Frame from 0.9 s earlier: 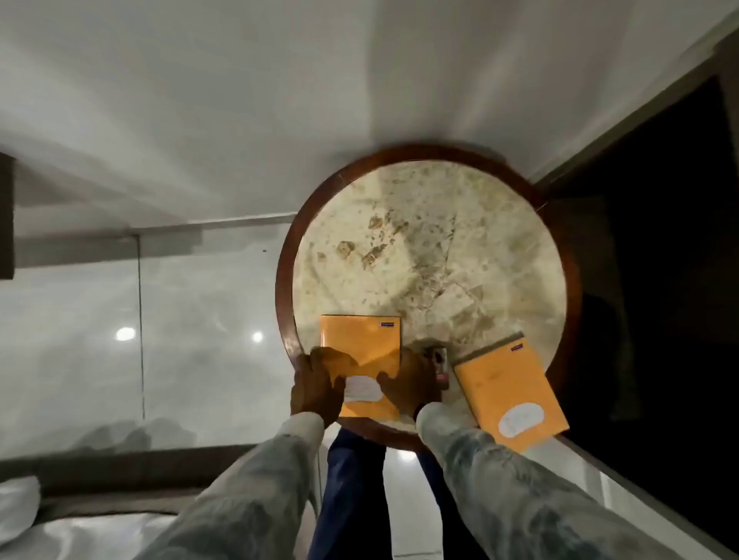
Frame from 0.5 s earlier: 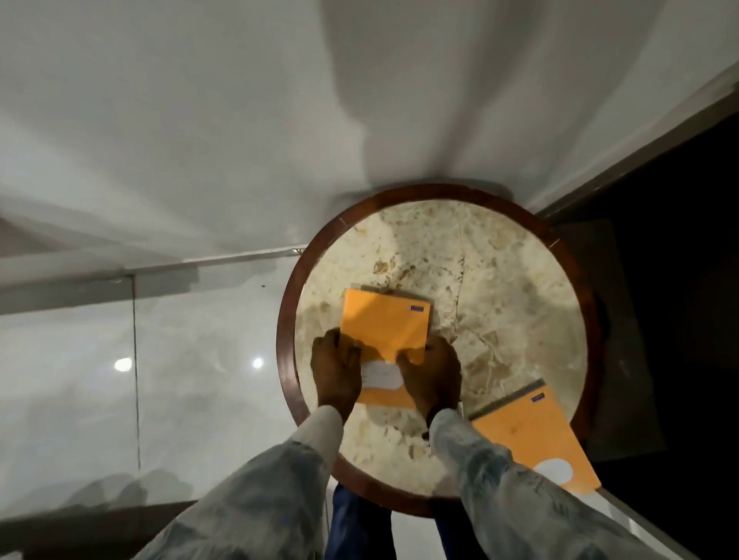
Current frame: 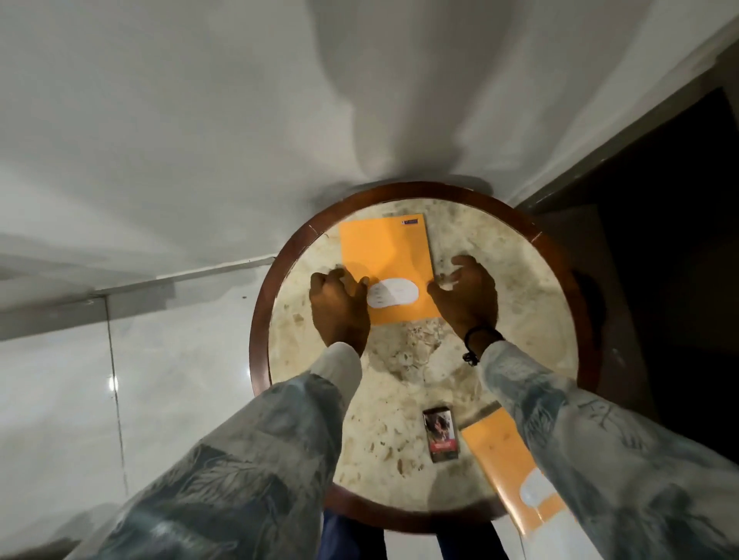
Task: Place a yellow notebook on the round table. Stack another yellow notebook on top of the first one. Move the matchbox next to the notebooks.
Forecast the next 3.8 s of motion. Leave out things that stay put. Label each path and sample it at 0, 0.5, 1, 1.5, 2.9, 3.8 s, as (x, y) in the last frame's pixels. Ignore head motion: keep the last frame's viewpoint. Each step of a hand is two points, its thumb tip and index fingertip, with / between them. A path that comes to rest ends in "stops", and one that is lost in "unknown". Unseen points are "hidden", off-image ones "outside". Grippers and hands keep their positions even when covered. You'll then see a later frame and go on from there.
yellow notebook: (512, 464) (538, 465) (555, 398) (400, 272) (388, 259) (388, 256)
small red and black matchbox: (440, 433) (440, 433) (440, 433) (440, 433) (440, 433) (468, 331)
left hand: (364, 276)/(346, 276) (504, 480)/(482, 484) (508, 391)/(497, 398) (379, 274)/(355, 273) (368, 272)/(346, 258) (417, 281)/(392, 241)
right hand: (429, 284)/(450, 265) (548, 468)/(575, 437) (547, 409)/(575, 392) (425, 287)/(444, 277) (417, 266)/(422, 258) (458, 336)/(478, 314)

